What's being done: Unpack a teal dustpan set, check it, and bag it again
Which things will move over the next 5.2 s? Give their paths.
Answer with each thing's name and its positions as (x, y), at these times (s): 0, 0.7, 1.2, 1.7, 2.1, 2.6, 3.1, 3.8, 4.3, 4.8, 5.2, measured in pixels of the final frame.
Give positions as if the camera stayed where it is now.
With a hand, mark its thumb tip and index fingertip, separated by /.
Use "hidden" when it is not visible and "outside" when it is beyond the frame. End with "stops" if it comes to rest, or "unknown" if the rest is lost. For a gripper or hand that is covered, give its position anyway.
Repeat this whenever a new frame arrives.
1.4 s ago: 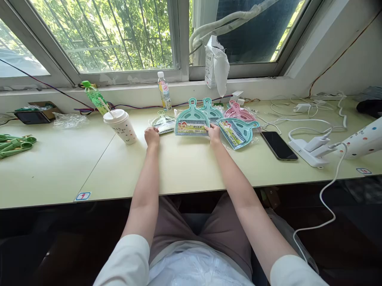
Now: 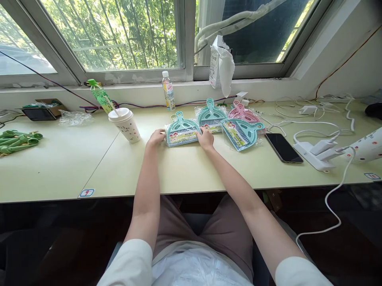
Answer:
packaged teal dustpan set: (182, 132) (180, 130) (177, 128) (177, 125) (170, 118) (171, 116) stops
teal dustpan: (212, 115) (212, 115) (212, 115) (212, 115) (212, 115) (214, 115) (203, 136) (184, 123) (191, 123) (195, 125) (197, 123)
small teal brush: (212, 114) (212, 114) (212, 114) (212, 114) (212, 114) (213, 114) (201, 117) (182, 121) (188, 122) (192, 124) (194, 122)
yellow label card: (213, 124) (213, 124) (213, 124) (213, 124) (213, 124) (211, 124) (200, 126) (185, 130) (195, 130) (200, 130) (203, 128)
clear plastic bag: (213, 118) (213, 118) (213, 118) (213, 118) (213, 118) (214, 116) (201, 134) (185, 125) (188, 122) (167, 118) (166, 116)
left hand: (169, 135)/(168, 132) (172, 136)/(166, 127) (165, 132)/(159, 123) (182, 135)/(186, 135) (176, 130)/(178, 124) (176, 128)/(179, 123) (185, 130)/(181, 137) (171, 127)/(171, 123) (175, 122)/(183, 124) (150, 124)/(159, 118) (173, 123)/(177, 124)
right hand: (197, 131)/(198, 128) (196, 128)/(197, 123) (188, 139)/(184, 135) (191, 137)/(187, 133) (198, 132)/(204, 122) (201, 129)/(198, 131) (177, 144)/(178, 147) (189, 129)/(189, 136) (197, 127)/(202, 124) (200, 126)/(204, 123) (204, 125)/(208, 123)

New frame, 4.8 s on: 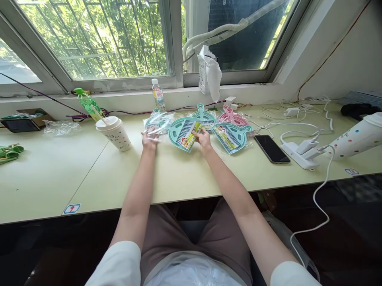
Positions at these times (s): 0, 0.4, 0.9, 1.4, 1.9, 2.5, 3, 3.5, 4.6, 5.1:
teal dustpan: (184, 133) (187, 130) (187, 130) (180, 133) (181, 144) (181, 145) (190, 149) (179, 145) (173, 151) (182, 153)
small teal brush: (182, 131) (184, 128) (184, 129) (179, 133) (179, 143) (180, 143) (183, 147) (207, 138) (197, 150) (193, 148)
yellow label card: (191, 136) (193, 134) (193, 134) (195, 131) (220, 126) (223, 137) stops
clear plastic bag: (158, 126) (156, 124) (142, 131) stops
left hand: (141, 131)/(150, 125) (165, 129)/(169, 131) (155, 127)/(168, 129) (171, 131)/(172, 133) (172, 132)/(176, 134) (173, 132)/(177, 136) (181, 132)/(185, 137) (171, 134)/(172, 139) (169, 139)/(168, 141) (175, 141)/(174, 145)
right hand: (192, 132)/(195, 128) (196, 130)/(199, 128) (195, 131)/(199, 128) (197, 127)/(195, 129) (226, 125)/(215, 126) (204, 126)/(200, 123) (185, 134)/(187, 141) (211, 123)/(203, 131) (192, 141)/(195, 143) (190, 140)/(192, 139)

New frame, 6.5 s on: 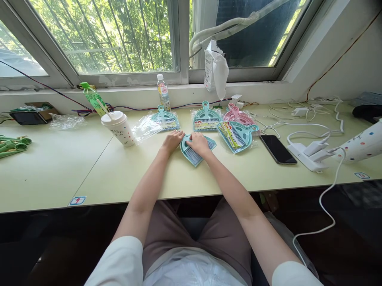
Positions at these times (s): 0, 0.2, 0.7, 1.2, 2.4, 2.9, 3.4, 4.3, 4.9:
teal dustpan: (196, 149) (196, 147) (197, 145) (192, 136) (189, 134) (186, 130) stops
small teal brush: (192, 149) (193, 148) (192, 144) (191, 135) (188, 134) (184, 129) (183, 126) (185, 128) (185, 129)
yellow label card: (229, 135) (229, 135) (229, 135) (230, 137) (195, 124) (190, 133) stops
left hand: (180, 137)/(185, 136) (179, 138)/(183, 136) (182, 133)/(184, 126) (187, 136)/(186, 134) (182, 131)/(184, 132) (183, 136)/(183, 129) (183, 135)/(181, 127) (175, 126)/(173, 124) (165, 131)/(160, 121)
right hand: (188, 141)/(189, 140) (188, 140)/(189, 140) (191, 136)/(193, 136) (217, 122)/(216, 116) (201, 126)/(194, 124) (194, 135)/(185, 133) (192, 133)/(198, 124) (193, 136)/(196, 130) (194, 135)/(198, 130)

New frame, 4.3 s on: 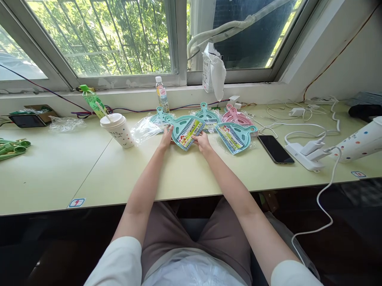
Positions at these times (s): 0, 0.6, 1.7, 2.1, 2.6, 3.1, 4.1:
clear plastic bag: (144, 130) (145, 130) (154, 121) (153, 120) (152, 119) (162, 116) (174, 117)
left hand: (173, 127)/(172, 125) (164, 133)/(159, 122) (161, 129)/(157, 123) (156, 135)/(150, 127) (147, 128)/(146, 123) (161, 130)/(160, 119) (174, 126)/(176, 124)

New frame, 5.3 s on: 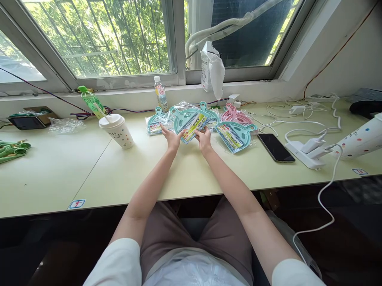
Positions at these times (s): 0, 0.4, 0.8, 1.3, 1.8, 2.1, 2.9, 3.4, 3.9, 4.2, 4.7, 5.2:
clear plastic bag: (182, 118) (185, 118) (184, 120) (184, 121) (185, 120) (186, 118) (189, 116) (190, 117) (194, 119) (194, 119) (192, 119) (190, 122)

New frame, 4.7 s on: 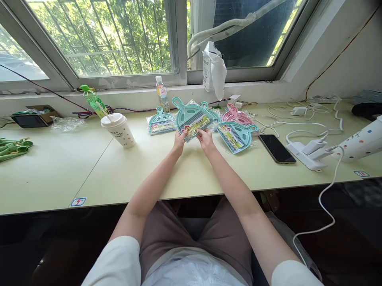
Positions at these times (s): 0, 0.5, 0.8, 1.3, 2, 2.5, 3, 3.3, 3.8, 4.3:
teal dustpan: (193, 119) (191, 121) (180, 126) (182, 126) (185, 127) (185, 127) (191, 122) (186, 123) (187, 124) (194, 118)
small teal brush: (191, 117) (189, 119) (178, 124) (182, 123) (183, 125) (184, 125) (191, 120) (186, 121) (187, 122) (195, 115)
yellow label card: (197, 125) (195, 126) (183, 129) (184, 130) (187, 132) (186, 132) (191, 128) (187, 130) (188, 131) (193, 125)
clear plastic bag: (193, 119) (191, 122) (181, 128) (183, 128) (185, 128) (185, 128) (191, 124) (187, 125) (187, 126) (194, 119)
left hand: (188, 130)/(186, 126) (185, 130)/(183, 126) (172, 130)/(172, 126) (172, 131)/(174, 128) (179, 139)/(181, 135) (177, 133)/(179, 133) (179, 132)/(170, 122) (177, 130)/(174, 128) (176, 130)/(175, 129) (158, 137)/(157, 127)
right hand: (197, 129)/(200, 127) (198, 127)/(199, 127) (201, 130)/(199, 121) (198, 129)/(197, 124) (200, 124)/(197, 124) (198, 130)/(199, 123) (203, 128)/(205, 121) (199, 127)/(201, 122) (195, 130)/(202, 125) (203, 127)/(210, 123)

